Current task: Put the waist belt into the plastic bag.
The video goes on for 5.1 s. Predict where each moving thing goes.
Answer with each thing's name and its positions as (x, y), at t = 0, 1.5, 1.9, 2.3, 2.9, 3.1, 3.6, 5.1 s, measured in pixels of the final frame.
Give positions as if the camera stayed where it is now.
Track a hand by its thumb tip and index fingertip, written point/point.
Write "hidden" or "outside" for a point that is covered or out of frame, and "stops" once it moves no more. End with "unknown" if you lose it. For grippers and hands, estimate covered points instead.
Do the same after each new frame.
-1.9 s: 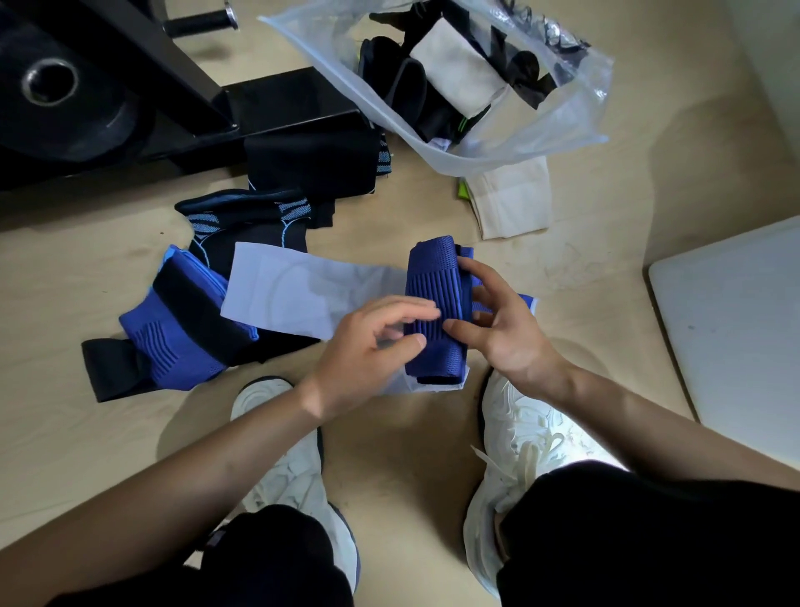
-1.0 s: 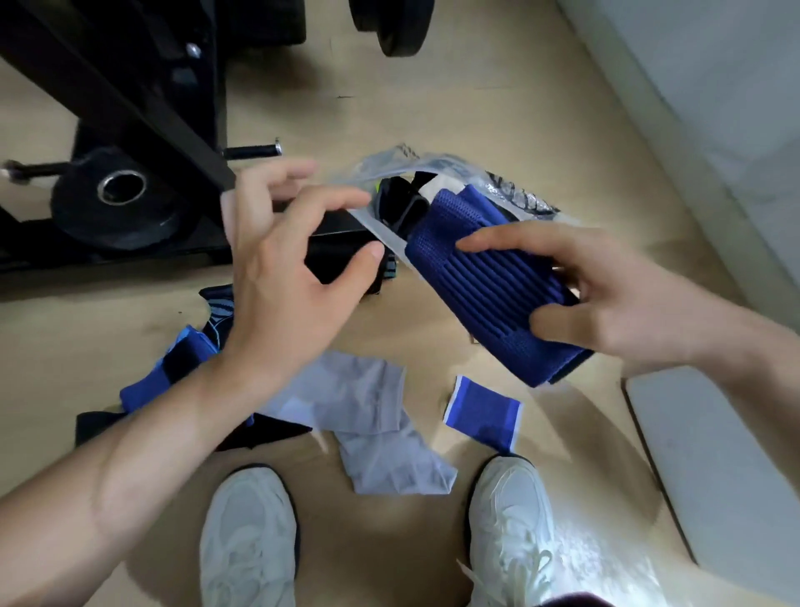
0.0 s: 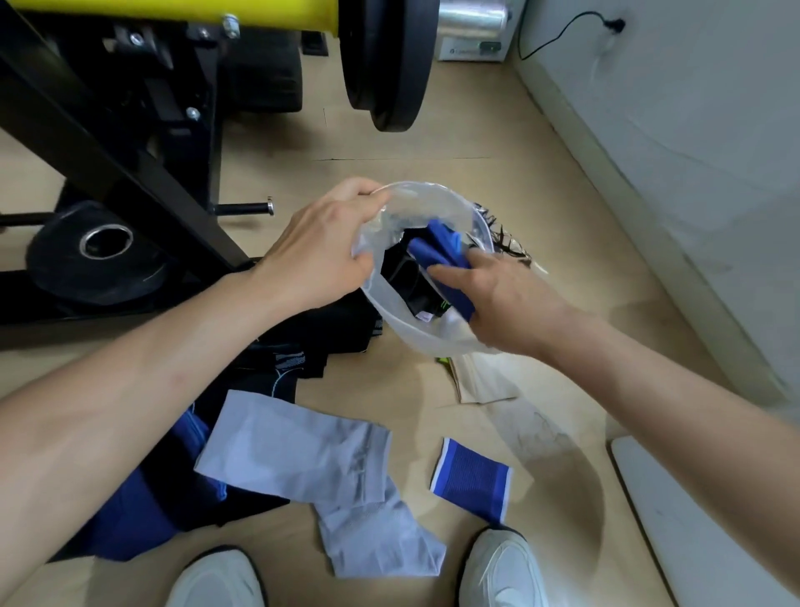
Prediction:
blue ribbed waist belt: (446, 263) (408, 266) stops
translucent plastic bag: (431, 269) (448, 275) stops
gray elbow sleeve: (295, 451) (303, 457) (315, 461) (331, 478) (360, 461) (363, 461) (379, 490) (386, 480)
left hand: (362, 248)/(391, 189) (303, 514)/(309, 462) (317, 489)/(314, 490) (276, 476)/(270, 425) (286, 435)/(278, 431) (287, 428)/(283, 426) (368, 456)/(367, 453) (359, 477)/(349, 452)
right hand: (475, 302)/(429, 267) (385, 558)/(380, 488) (423, 505)/(411, 485) (391, 456)/(394, 412) (433, 439)/(435, 425) (438, 439)/(439, 435) (399, 456)/(380, 452) (410, 504)/(406, 446)

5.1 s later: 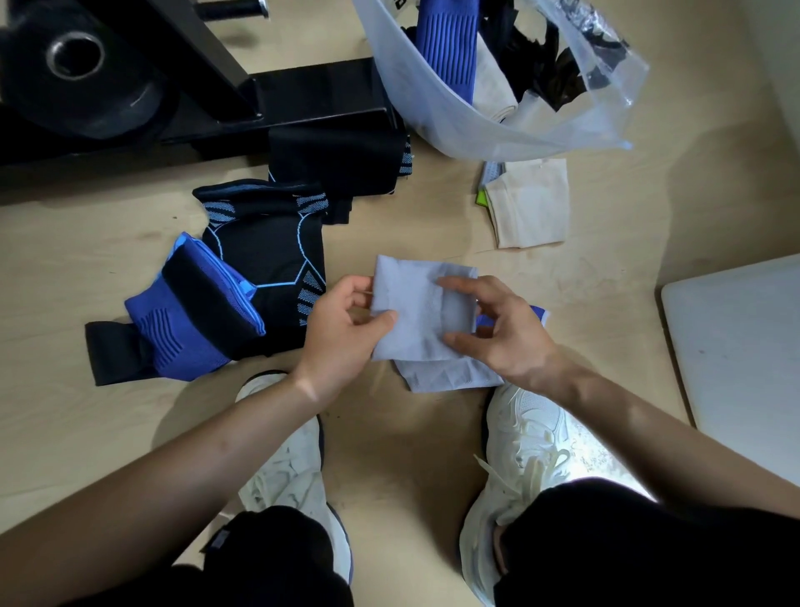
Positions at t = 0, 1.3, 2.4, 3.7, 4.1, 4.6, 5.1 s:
translucent plastic bag: (500, 75) (500, 75) (487, 50) (495, 49) (491, 72) stops
gray elbow sleeve: (420, 308) (423, 300) (483, 13) (417, 47) stops
gray elbow sleeve: (444, 374) (444, 374) (444, 374) (444, 374) (444, 374) (437, 309) (391, 264)
beige elbow sleeve: (529, 204) (529, 204) (529, 204) (529, 204) (529, 204) (505, 220) (491, 290)
left hand: (392, 312)/(381, 289) (439, 339)/(439, 270) (400, 13)/outside (435, 90)/outside (428, 301)/(428, 267) (412, 324)/(419, 287) (471, 308)/(463, 246)
right hand: (444, 336)/(440, 281) (435, 333)/(433, 293) (525, 54)/(481, 15) (521, 123)/(531, 134) (492, 275)/(505, 229) (502, 246)/(497, 245) (493, 289)/(477, 274)

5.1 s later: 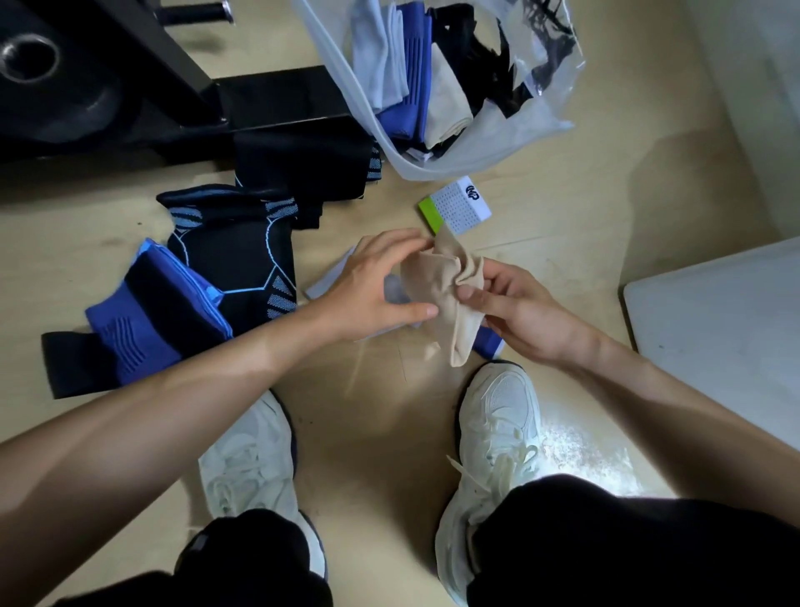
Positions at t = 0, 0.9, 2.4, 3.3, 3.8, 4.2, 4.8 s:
beige elbow sleeve: (448, 290) (349, 225) (394, 316) (387, 307) (403, 309) (410, 305) (427, 217)
left hand: (436, 309)/(430, 249) (323, 194)/(327, 184) (367, 299)/(370, 278) (372, 314)/(369, 276) (394, 347)/(411, 295) (398, 326)/(401, 288) (424, 281)/(422, 207)
right hand: (457, 290)/(441, 276) (408, 282)/(414, 272) (410, 310)/(406, 282) (419, 321)/(414, 284) (420, 296)/(420, 278) (431, 298)/(424, 268) (439, 256)/(444, 206)

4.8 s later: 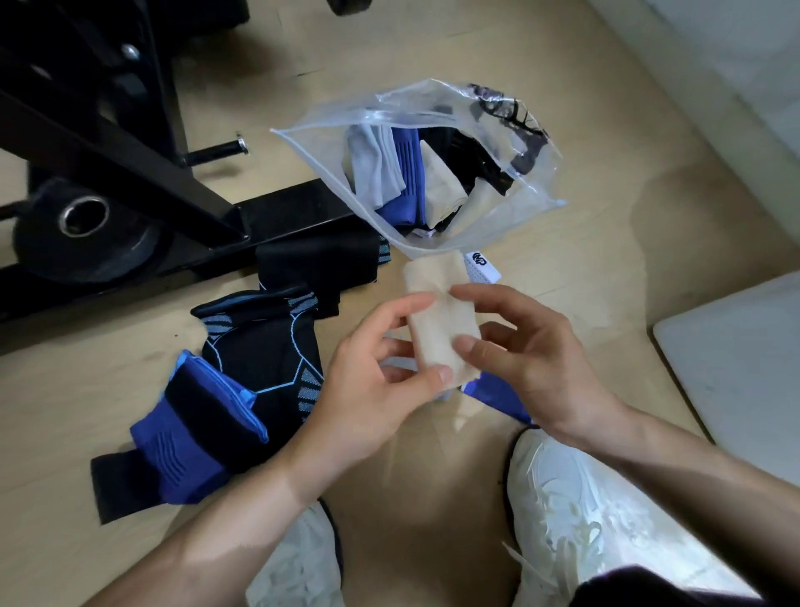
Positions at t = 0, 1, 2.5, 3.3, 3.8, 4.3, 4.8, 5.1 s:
translucent plastic bag: (431, 169) (427, 149) (439, 184) stops
gray elbow sleeve: (374, 372) (374, 372) (410, 375) (411, 393) (410, 393) (405, 402) (408, 411) (410, 411)
beige elbow sleeve: (440, 315) (413, 144) (438, 160) stops
left hand: (447, 370)/(434, 299) (350, 156)/outside (392, 396)/(395, 360) (392, 375)/(377, 379) (349, 385)/(337, 383) (348, 406)/(336, 394) (395, 398)/(395, 387) (410, 404)/(409, 390)
right hand: (457, 343)/(455, 294) (443, 135)/(422, 131) (457, 398)/(451, 367) (450, 380)/(458, 374) (481, 353)/(484, 346) (473, 381)/(479, 375) (426, 400)/(423, 387) (409, 426)/(416, 395)

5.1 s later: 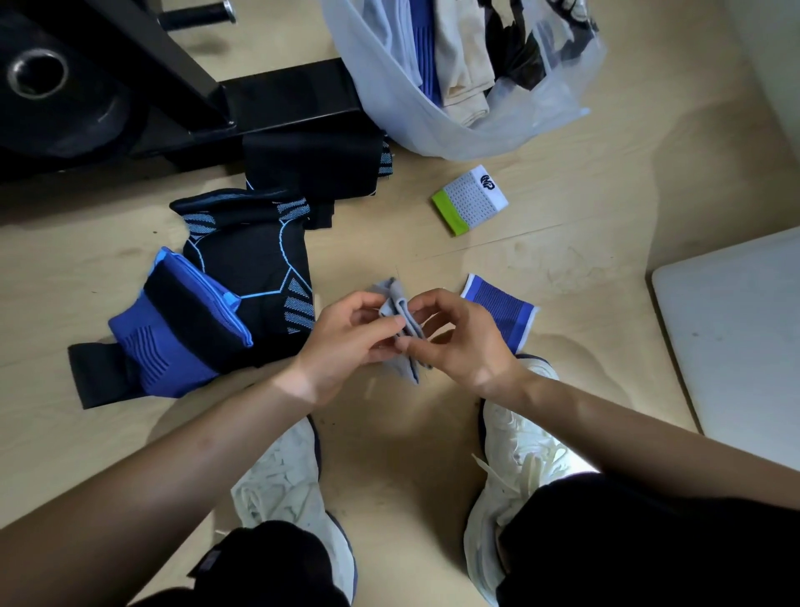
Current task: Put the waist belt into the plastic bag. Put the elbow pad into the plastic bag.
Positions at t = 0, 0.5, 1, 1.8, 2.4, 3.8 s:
gray elbow sleeve: (400, 325) (413, 338) (418, 327) (425, 305) (417, 310) (439, 292)
left hand: (400, 321)/(400, 307) (393, 323)/(386, 279) (387, 326)/(376, 317) (399, 331)/(390, 277) (412, 341)/(414, 274) (383, 250)/(388, 236)
right hand: (397, 341)/(407, 313) (433, 329)/(434, 314) (449, 308)/(455, 296) (459, 290)/(471, 273) (419, 321)/(433, 290) (458, 306)/(444, 280)

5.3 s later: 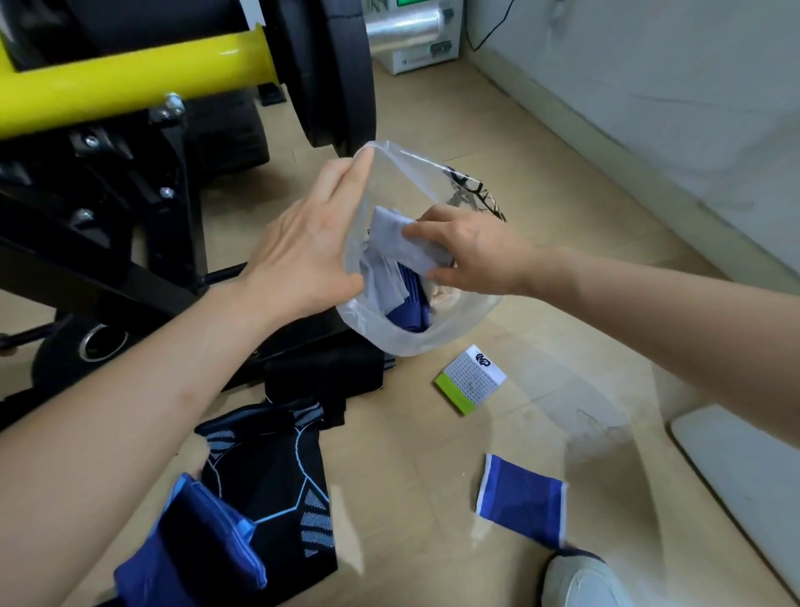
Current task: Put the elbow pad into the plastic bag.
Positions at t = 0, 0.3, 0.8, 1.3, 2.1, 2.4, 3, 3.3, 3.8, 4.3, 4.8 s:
translucent plastic bag: (419, 250) (424, 252) (425, 274) stops
black sleeve with light blue pattern: (328, 368) (328, 368) (328, 368) (328, 368) (365, 413) (386, 442) (442, 435) (436, 433) (425, 436) (408, 473) (425, 498)
left hand: (356, 273)/(367, 147) (362, 272)/(384, 155) (371, 286)/(351, 206) (352, 405)/(337, 358) (364, 434)/(363, 428) (366, 461)/(342, 414) (448, 519)/(426, 409) (420, 466)/(422, 450) (333, 372)/(328, 395) (342, 472)/(332, 464) (417, 492)/(408, 466)
right hand: (433, 272)/(409, 231) (441, 270)/(422, 263) (453, 287)/(447, 281) (441, 469)/(435, 446) (388, 433)/(396, 381) (426, 448)/(429, 443) (473, 431)/(472, 429) (470, 437)/(473, 434) (514, 401)/(520, 398) (489, 461)/(487, 439) (434, 491)/(426, 479)

